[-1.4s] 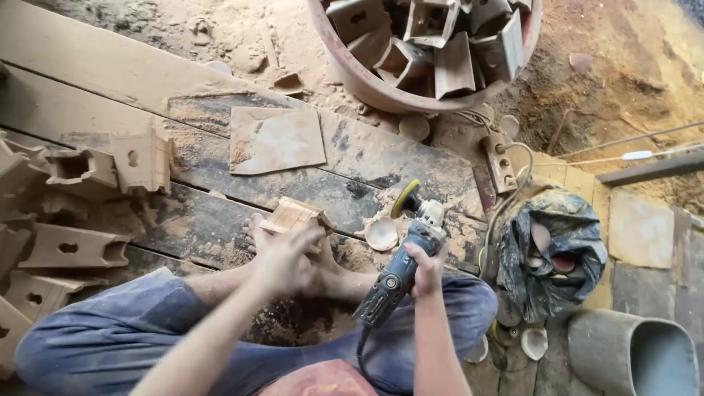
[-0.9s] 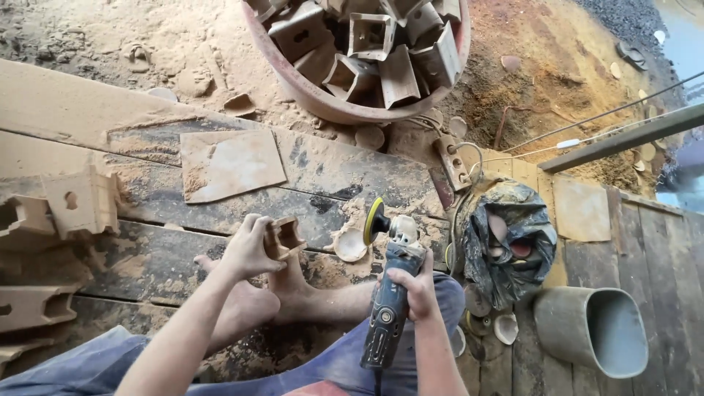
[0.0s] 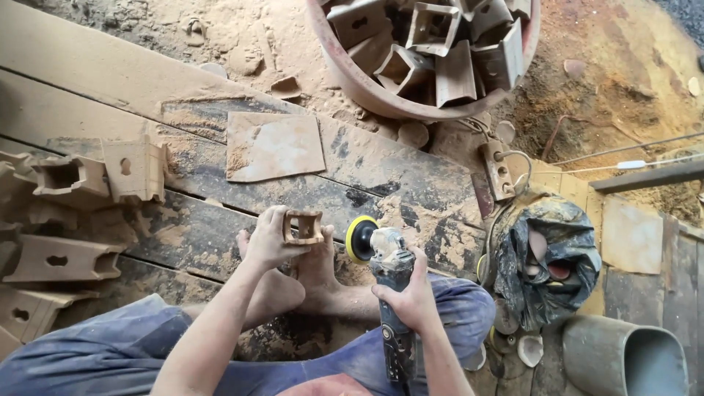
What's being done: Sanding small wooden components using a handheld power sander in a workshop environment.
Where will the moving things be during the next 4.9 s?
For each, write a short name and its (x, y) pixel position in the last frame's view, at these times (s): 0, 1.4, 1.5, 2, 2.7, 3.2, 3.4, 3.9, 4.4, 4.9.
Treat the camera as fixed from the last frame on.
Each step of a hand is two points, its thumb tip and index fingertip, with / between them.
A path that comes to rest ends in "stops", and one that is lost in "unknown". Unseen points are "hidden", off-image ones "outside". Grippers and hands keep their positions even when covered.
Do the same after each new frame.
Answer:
handheld power sander with yellow disc: (393, 288) (368, 283) (365, 283) (356, 286) (359, 287) (364, 290) (358, 291) (365, 271) (353, 259) (354, 260)
right hand: (376, 289)/(407, 248) (350, 284)/(377, 246) (345, 283)/(373, 246) (336, 290)/(364, 252) (339, 286)/(368, 252) (344, 286)/(374, 256) (339, 287)/(367, 255) (346, 269)/(376, 239) (332, 259)/(362, 227) (331, 258)/(359, 228)

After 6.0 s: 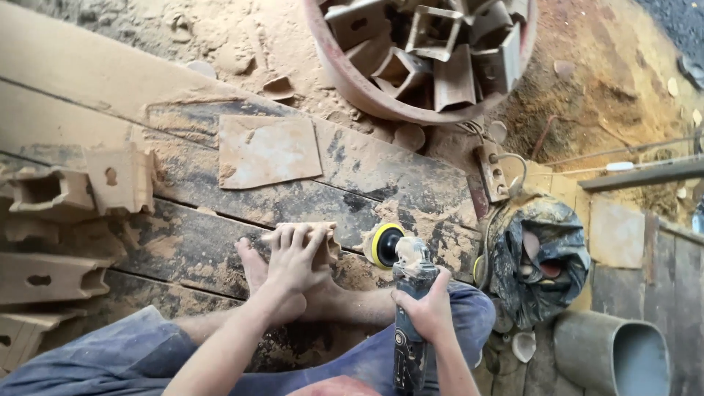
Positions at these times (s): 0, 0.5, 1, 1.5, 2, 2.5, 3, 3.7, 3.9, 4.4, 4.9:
handheld power sander with yellow disc: (411, 301) (421, 313) (412, 314) (392, 309) (378, 305) (363, 305) (364, 307) (365, 306) (374, 301) (375, 301) (365, 288)
hollow wooden block with keyhole cutout: (312, 242) (327, 278) (321, 240) (300, 245) (298, 240) (301, 241) (303, 242) (305, 241) (305, 241) (304, 241) (304, 251)
left hand: (327, 270)/(324, 227) (339, 295)/(340, 247) (323, 271)/(308, 221) (299, 265)/(286, 224) (306, 264)/(285, 225) (305, 263)/(285, 223) (303, 266)/(288, 224) (305, 264)/(290, 223) (305, 264)/(289, 222) (304, 264)/(289, 222) (305, 271)/(293, 231)
right hand: (395, 292)/(428, 272) (405, 303)/(441, 279) (395, 304)/(427, 279) (373, 302)/(400, 275) (359, 301)/(383, 272) (343, 300)/(368, 268) (344, 302)/(370, 276) (347, 303)/(372, 272) (355, 296)/(379, 269) (359, 296)/(382, 272) (347, 282)/(375, 260)

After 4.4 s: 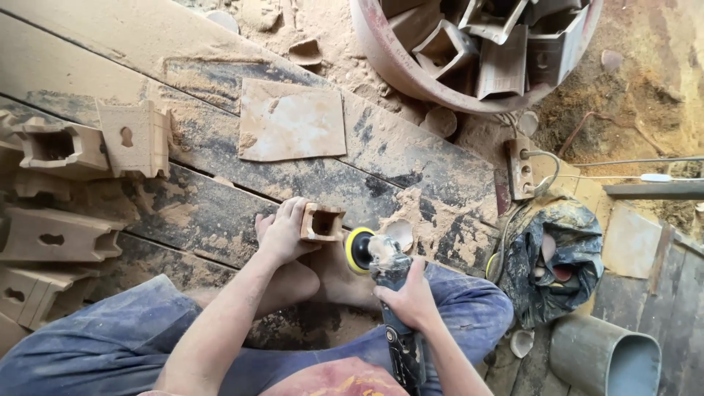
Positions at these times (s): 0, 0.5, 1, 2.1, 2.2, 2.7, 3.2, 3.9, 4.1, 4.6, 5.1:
handheld power sander with yellow disc: (394, 296) (384, 281) (381, 281) (383, 276) (383, 277) (434, 284) (432, 275) (429, 270) (429, 271) (422, 270) (418, 267)
hollow wooden block with keyhole cutout: (322, 223) (321, 233) (319, 232) (318, 229) (318, 229) (321, 226) (315, 122) (321, 120) (311, 116) (299, 117) (299, 116)
left hand: (320, 248)/(308, 202) (320, 254)/(311, 211) (319, 252)/(311, 211) (316, 252)/(309, 207) (320, 252)/(309, 208) (310, 249)/(313, 201) (293, 138)/(314, 129) (345, 130)/(344, 90) (310, 140)/(311, 77) (297, 138)/(292, 84) (297, 137)/(293, 85)
right hand: (378, 290)/(403, 267) (367, 274)/(396, 253) (364, 275)/(393, 250) (366, 272)/(392, 247) (368, 271)/(394, 246) (424, 286)/(448, 276) (421, 275)/(444, 263) (419, 269)/(440, 255) (419, 270)/(440, 256) (410, 272)/(434, 254) (405, 273)/(430, 255)

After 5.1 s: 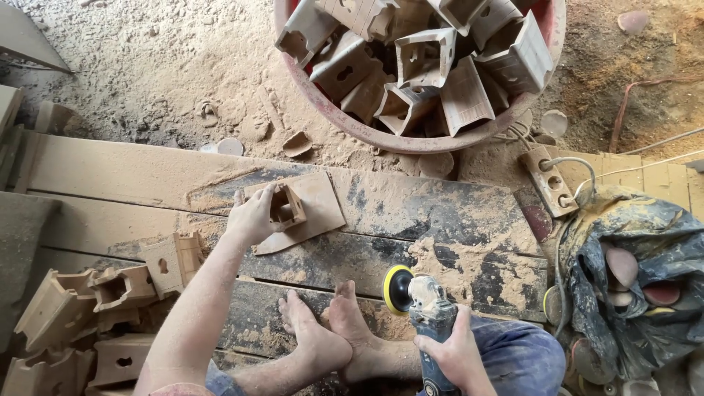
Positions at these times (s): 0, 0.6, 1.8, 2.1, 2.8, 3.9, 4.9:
handheld power sander with yellow disc: (433, 328) (427, 324) (407, 372) (387, 368) (445, 355) (437, 327) (441, 340)
hollow wooden block with keyhole cutout: (284, 207) (284, 208) (326, 302) (324, 304) (313, 277) (287, 212) (295, 213)
left hand: (286, 226)/(272, 183) (286, 232)/(277, 175) (315, 329)/(314, 284) (319, 330)/(311, 288) (315, 287)/(285, 239) (292, 208)/(271, 178) (297, 239)/(289, 183)
right hand: (418, 339)/(447, 310) (413, 340)/(440, 315) (385, 377)/(415, 333) (368, 385)/(395, 336) (429, 370)/(460, 336) (422, 351)/(454, 315) (426, 364)/(457, 325)

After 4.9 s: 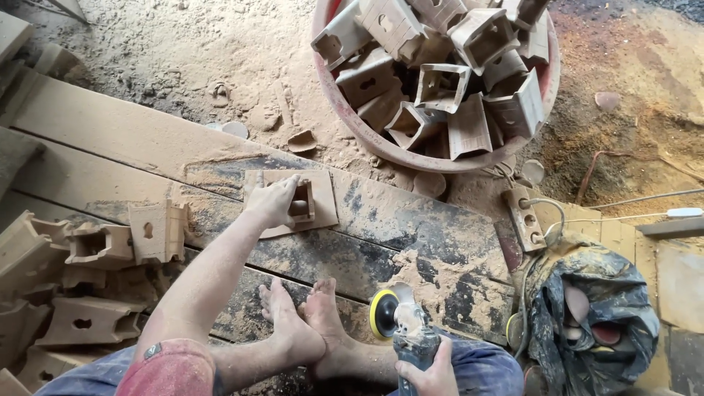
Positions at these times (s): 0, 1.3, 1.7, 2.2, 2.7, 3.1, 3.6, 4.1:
handheld power sander with yellow disc: (415, 344) (408, 343) (404, 340) (413, 333) (409, 346) (400, 378) (374, 367) (385, 364)
hollow wooden block with keyhole cutout: (297, 201) (296, 200) (296, 199) (295, 210) (292, 254) (311, 293) stops
left hand: (293, 227)/(297, 172) (296, 226)/(294, 173) (295, 225)/(296, 170) (293, 217)/(271, 190) (289, 278)/(270, 205) (292, 311)/(298, 260) (288, 317)/(300, 274) (282, 318)/(299, 274)
right hand: (399, 364)/(431, 333) (393, 363)/(420, 334) (389, 363)/(418, 335) (396, 358)/(433, 330) (392, 372)/(427, 334) (381, 381)/(416, 346) (354, 366)/(383, 326) (365, 363)/(390, 332)

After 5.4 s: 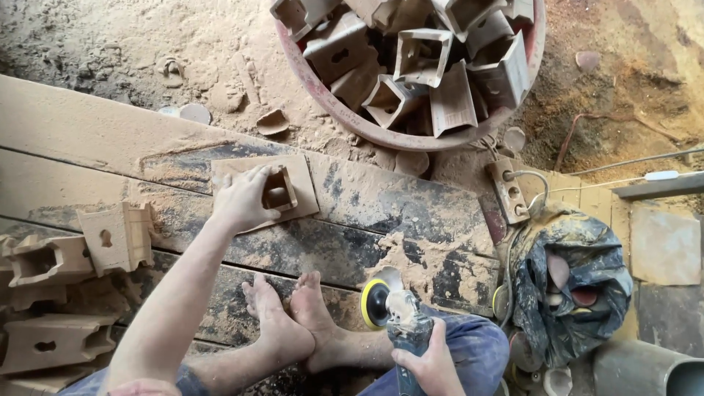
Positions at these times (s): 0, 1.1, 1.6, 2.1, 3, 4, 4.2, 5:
handheld power sander with yellow disc: (409, 335) hidden hidden (380, 314) (401, 378) (380, 367) (373, 365) (364, 365)
hollow wooden block with keyhole cutout: (275, 191) (255, 177) (117, 159) (128, 171) stops
hollow wooden block with keyhole cutout: (116, 239) (116, 239) (116, 239) (116, 239) (295, 285) (303, 294) (304, 292) (307, 297)
left hand: (277, 215)/(270, 169) (261, 200)/(246, 152) (133, 162)/(90, 165) (133, 233)/(82, 208) (278, 269)/(280, 290) (305, 322)/(289, 273) (309, 320)/(287, 274) (309, 322)/(290, 280)

